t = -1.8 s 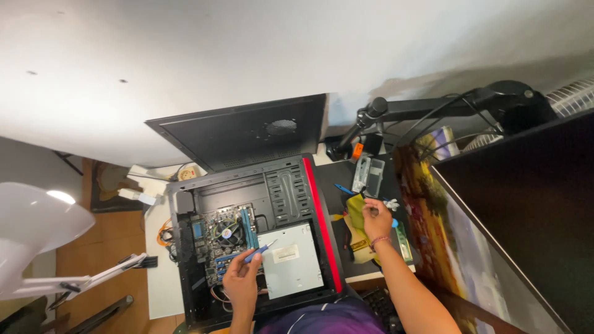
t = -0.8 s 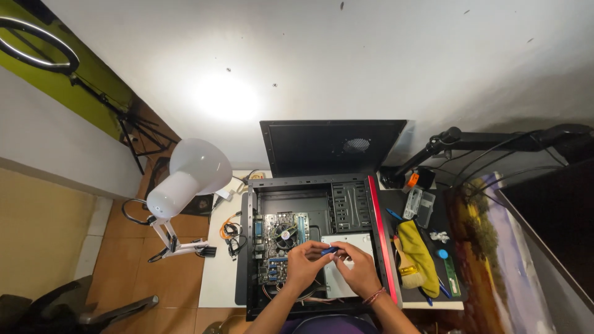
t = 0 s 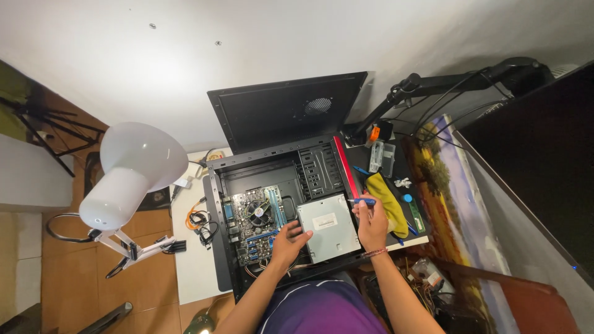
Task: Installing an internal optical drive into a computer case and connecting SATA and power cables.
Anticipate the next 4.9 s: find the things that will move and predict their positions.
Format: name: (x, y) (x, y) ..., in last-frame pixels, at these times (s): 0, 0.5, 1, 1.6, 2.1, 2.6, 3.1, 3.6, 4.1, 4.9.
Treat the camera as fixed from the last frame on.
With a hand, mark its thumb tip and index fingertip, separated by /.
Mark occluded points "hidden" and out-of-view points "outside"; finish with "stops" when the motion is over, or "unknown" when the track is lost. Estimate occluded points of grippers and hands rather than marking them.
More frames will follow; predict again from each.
small blue screwdriver: (364, 200) (358, 198) (357, 198) (356, 201) (353, 194) (351, 195) (351, 192) (351, 194) (349, 195) (346, 195)
right hand: (362, 203)/(362, 196) (357, 201)/(357, 196) (357, 201)/(357, 196) (355, 205)/(355, 198) (349, 197)/(352, 194) (349, 198)/(348, 193) (349, 192)/(362, 192) (349, 197)/(356, 196) (351, 201)/(356, 197) (354, 197)/(355, 199)

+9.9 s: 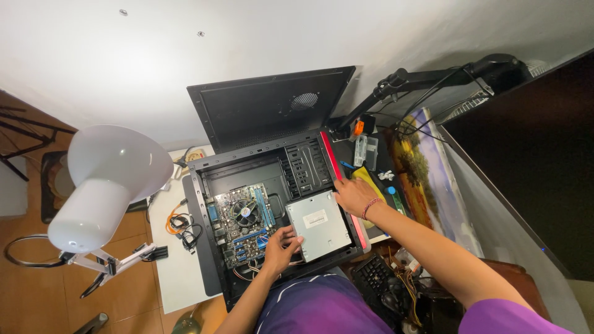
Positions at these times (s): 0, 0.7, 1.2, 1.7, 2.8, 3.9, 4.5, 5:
small blue screwdriver: (336, 191) (344, 192) (340, 199) (329, 203) (380, 210) (378, 155) (377, 156) (373, 154)
left hand: (302, 239)/(296, 228) (299, 238)/(294, 227) (297, 239)/(292, 229) (297, 240)/(291, 229) (300, 238)/(294, 228) (311, 230)/(296, 225) (305, 234)/(289, 231) (309, 228)/(295, 224)
right hand: (336, 196)/(341, 190) (342, 196)/(344, 190) (330, 193)/(336, 194) (332, 200)/(330, 198) (370, 205)/(370, 206) (370, 157)/(373, 156) (374, 162)/(373, 157) (371, 157)/(370, 146)

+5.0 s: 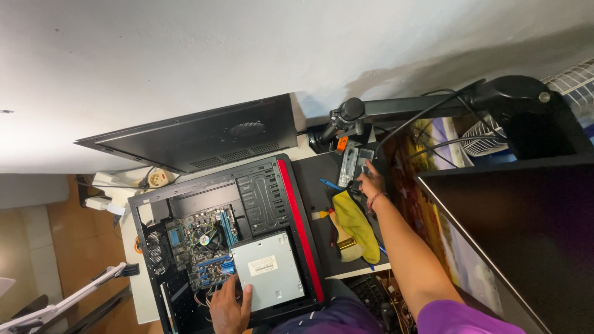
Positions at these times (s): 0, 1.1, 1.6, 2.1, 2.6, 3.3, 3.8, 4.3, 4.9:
small blue screwdriver: (365, 172) (360, 191) (350, 202) (336, 241) (311, 271) (313, 281) (314, 284) stops
silver optical drive: (266, 271) (268, 275) (265, 277) (263, 278) (258, 282) stops
left hand: (249, 285)/(238, 275) (248, 291)/(239, 280) (245, 293)/(240, 288) (242, 295)/(238, 294) (238, 298)/(236, 293) (240, 297)/(237, 284) stops
right hand: (360, 177)/(364, 159) (355, 194)/(362, 187) (344, 203)/(347, 196) (323, 240)/(326, 236) (308, 268)/(306, 271) (312, 280)/(306, 283) (309, 283)/(308, 281) stops

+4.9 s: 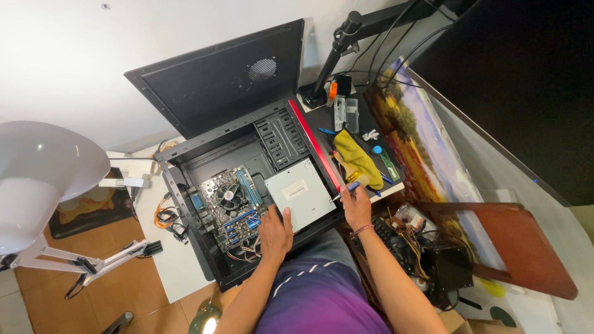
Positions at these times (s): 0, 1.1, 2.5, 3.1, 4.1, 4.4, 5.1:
small blue screwdriver: (348, 189) (342, 202) stops
right hand: (343, 188)/(343, 190) (339, 206)/(339, 200) (339, 205)/(347, 202) (338, 199)/(351, 201) (336, 195)/(352, 201) (336, 199)/(347, 196) (340, 193)/(350, 193)

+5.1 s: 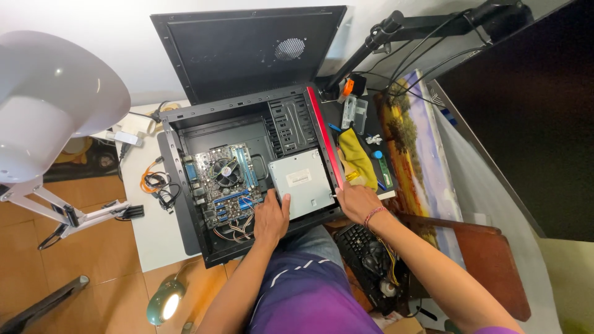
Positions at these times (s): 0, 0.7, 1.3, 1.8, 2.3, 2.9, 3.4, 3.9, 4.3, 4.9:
right hand: (338, 190)/(347, 192) (345, 193)/(350, 194) (341, 198)/(347, 200) (340, 199)/(345, 208) (338, 201)/(345, 201) (335, 201)/(342, 199) (336, 201)/(340, 197) (332, 190)/(349, 199) (333, 198)/(338, 197) (339, 203)/(338, 196)

